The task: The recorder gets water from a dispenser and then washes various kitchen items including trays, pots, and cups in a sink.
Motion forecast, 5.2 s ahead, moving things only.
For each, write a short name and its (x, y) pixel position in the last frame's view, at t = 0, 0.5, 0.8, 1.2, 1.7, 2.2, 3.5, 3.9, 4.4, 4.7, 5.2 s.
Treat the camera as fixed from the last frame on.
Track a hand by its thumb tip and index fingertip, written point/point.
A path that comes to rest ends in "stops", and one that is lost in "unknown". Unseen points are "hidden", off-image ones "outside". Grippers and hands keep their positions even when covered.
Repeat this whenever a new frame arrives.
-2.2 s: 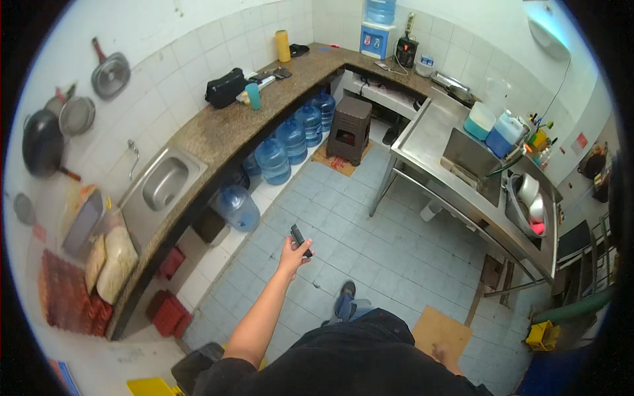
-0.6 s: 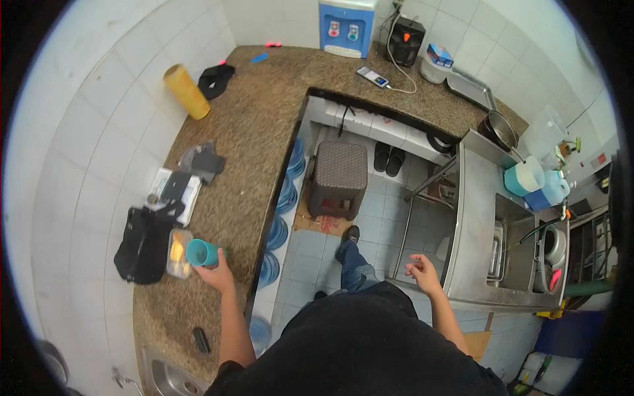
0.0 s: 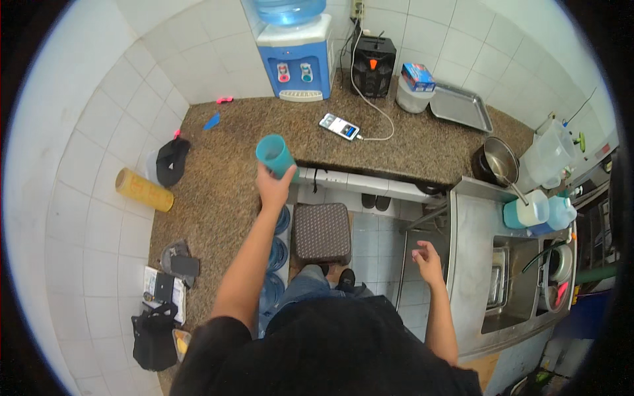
teal plastic cup: (275, 156) (306, 91) (306, 84) (298, 83) (308, 88) stops
left hand: (294, 167)/(272, 153) (313, 104)/(297, 92) (314, 99)/(297, 89) (305, 95)/(287, 84) (314, 97)/(298, 88) (312, 97)/(297, 89) (312, 96)/(292, 85) stops
right hand: (414, 253)/(418, 244) (395, 344)/(403, 343) (350, 368)/(357, 370) (338, 357)/(341, 359) (339, 352)/(343, 354) (337, 353)/(339, 356) (335, 351)/(338, 354) stops

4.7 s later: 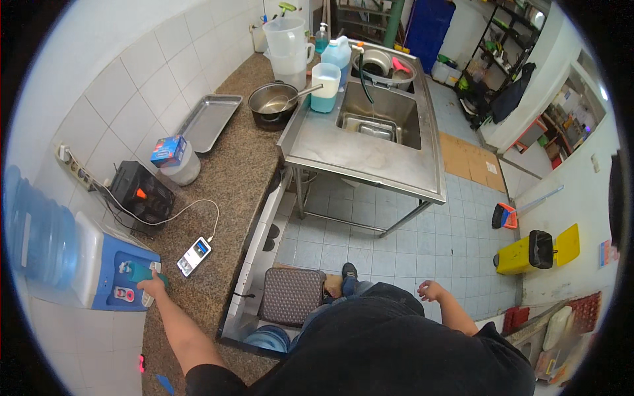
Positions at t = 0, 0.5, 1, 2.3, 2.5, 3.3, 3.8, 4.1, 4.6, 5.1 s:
right hand: (417, 292)/(419, 289) (418, 292)/(420, 289) (417, 292)/(420, 289) (421, 293)/(422, 291) (423, 292)/(423, 290) (407, 289)/(404, 291) (403, 292)/(399, 298) (409, 286)/(411, 290) (410, 292)/(413, 294) (413, 291)/(417, 293)

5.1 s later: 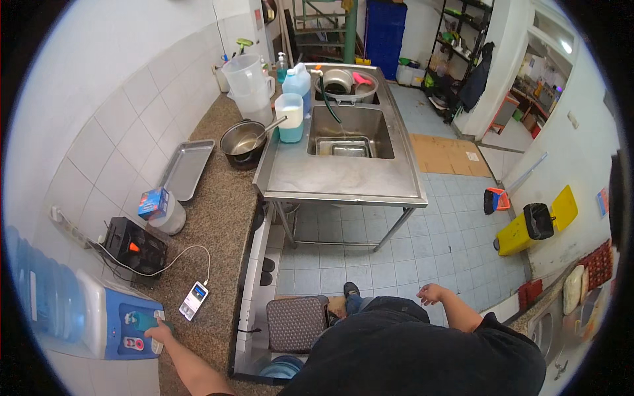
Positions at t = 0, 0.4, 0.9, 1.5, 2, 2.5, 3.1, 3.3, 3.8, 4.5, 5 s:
right hand: (416, 296)/(420, 297) (416, 295)/(420, 296) (416, 296)/(419, 297) (416, 297)/(419, 298) (417, 298)/(419, 297) (420, 295)/(423, 296) (429, 283)/(429, 286) (427, 284)/(428, 285) stops

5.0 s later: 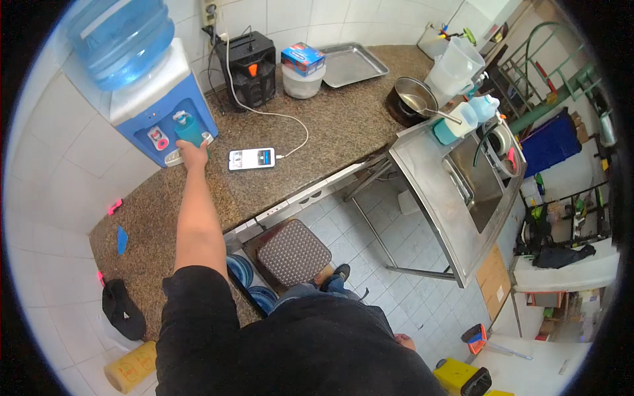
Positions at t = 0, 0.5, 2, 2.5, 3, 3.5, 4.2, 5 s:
teal plastic cup: (189, 132) (184, 134) (191, 130) (186, 131) (187, 130) (199, 157) outside hidden
left hand: (205, 143)/(179, 142) (196, 142)/(174, 142) (205, 142)/(180, 140) (202, 143)/(178, 143) (203, 142)/(177, 142) (220, 163)/(190, 158) outside unknown
right hand: (395, 335)/(394, 336) (394, 334)/(391, 335) (394, 340)/(393, 340) (396, 337)/(394, 337) (397, 338)/(394, 339) (421, 320)/(419, 323) (395, 251)/(394, 252) (357, 327)/(354, 325)

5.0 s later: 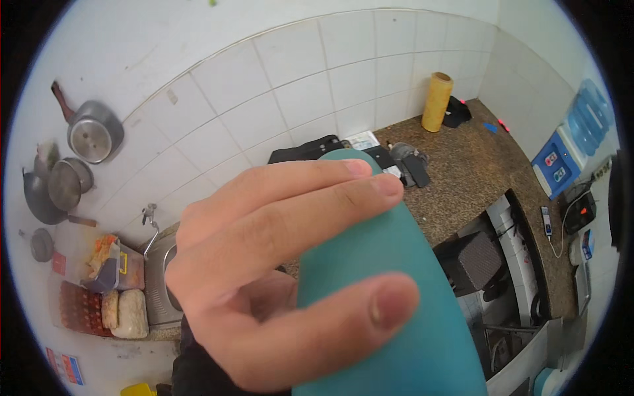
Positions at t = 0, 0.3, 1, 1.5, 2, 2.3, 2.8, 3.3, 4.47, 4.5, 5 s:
teal plastic cup: (386, 297) (200, 250) (287, 275) (297, 260) (300, 252) stops
left hand: (394, 291)/(454, 239) (273, 264)/(252, 213) (305, 290)/(286, 275) (313, 270)/(298, 254) (326, 301)/(312, 285) (382, 364)/(392, 355) outside outside outside outside outside
right hand: (422, 305)/(421, 303) (419, 277)/(418, 280) (408, 194)/(424, 183) (401, 295)/(413, 286) outside outside outside outside unknown

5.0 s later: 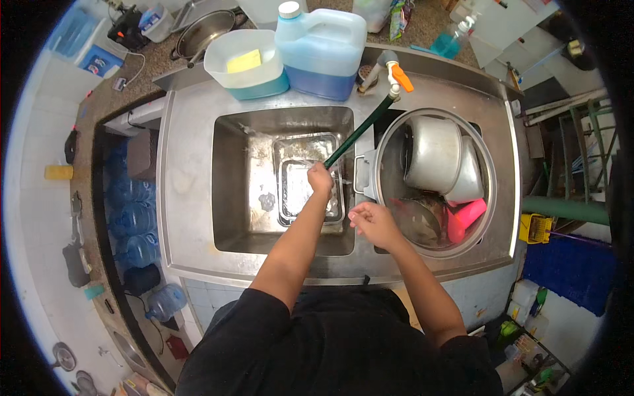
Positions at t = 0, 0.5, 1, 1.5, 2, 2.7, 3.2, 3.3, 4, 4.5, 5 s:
small steel tray: (305, 190) (305, 190) (305, 190) (305, 190) (305, 190) (290, 159) (302, 189) (293, 197) (278, 182) (289, 192) (286, 202)
yellow-green sponge: (244, 61) (244, 61) (244, 61) (244, 61) (244, 61) (251, 46) (275, 184) (280, 177) (290, 173) (337, 167) (341, 180)
left hand: (317, 162)/(325, 170) (313, 174)/(323, 177) (333, 181)/(341, 183) (341, 181)/(334, 169) (320, 169)/(322, 165) (268, 169)/(268, 158) (268, 190)/(272, 186) (258, 199)/(262, 193) (257, 188)/(266, 175) (255, 179)/(268, 186) (282, 187)/(289, 189)
right hand: (352, 214)/(352, 215) (328, 162)/(330, 163) (330, 178)/(331, 179) (325, 185)/(327, 172) (246, 57)/(245, 53) (260, 51)/(251, 30) (275, 189)/(283, 177) (282, 187)/(285, 176) (269, 186)/(270, 172) (327, 170)/(336, 165) (326, 169)/(330, 164)

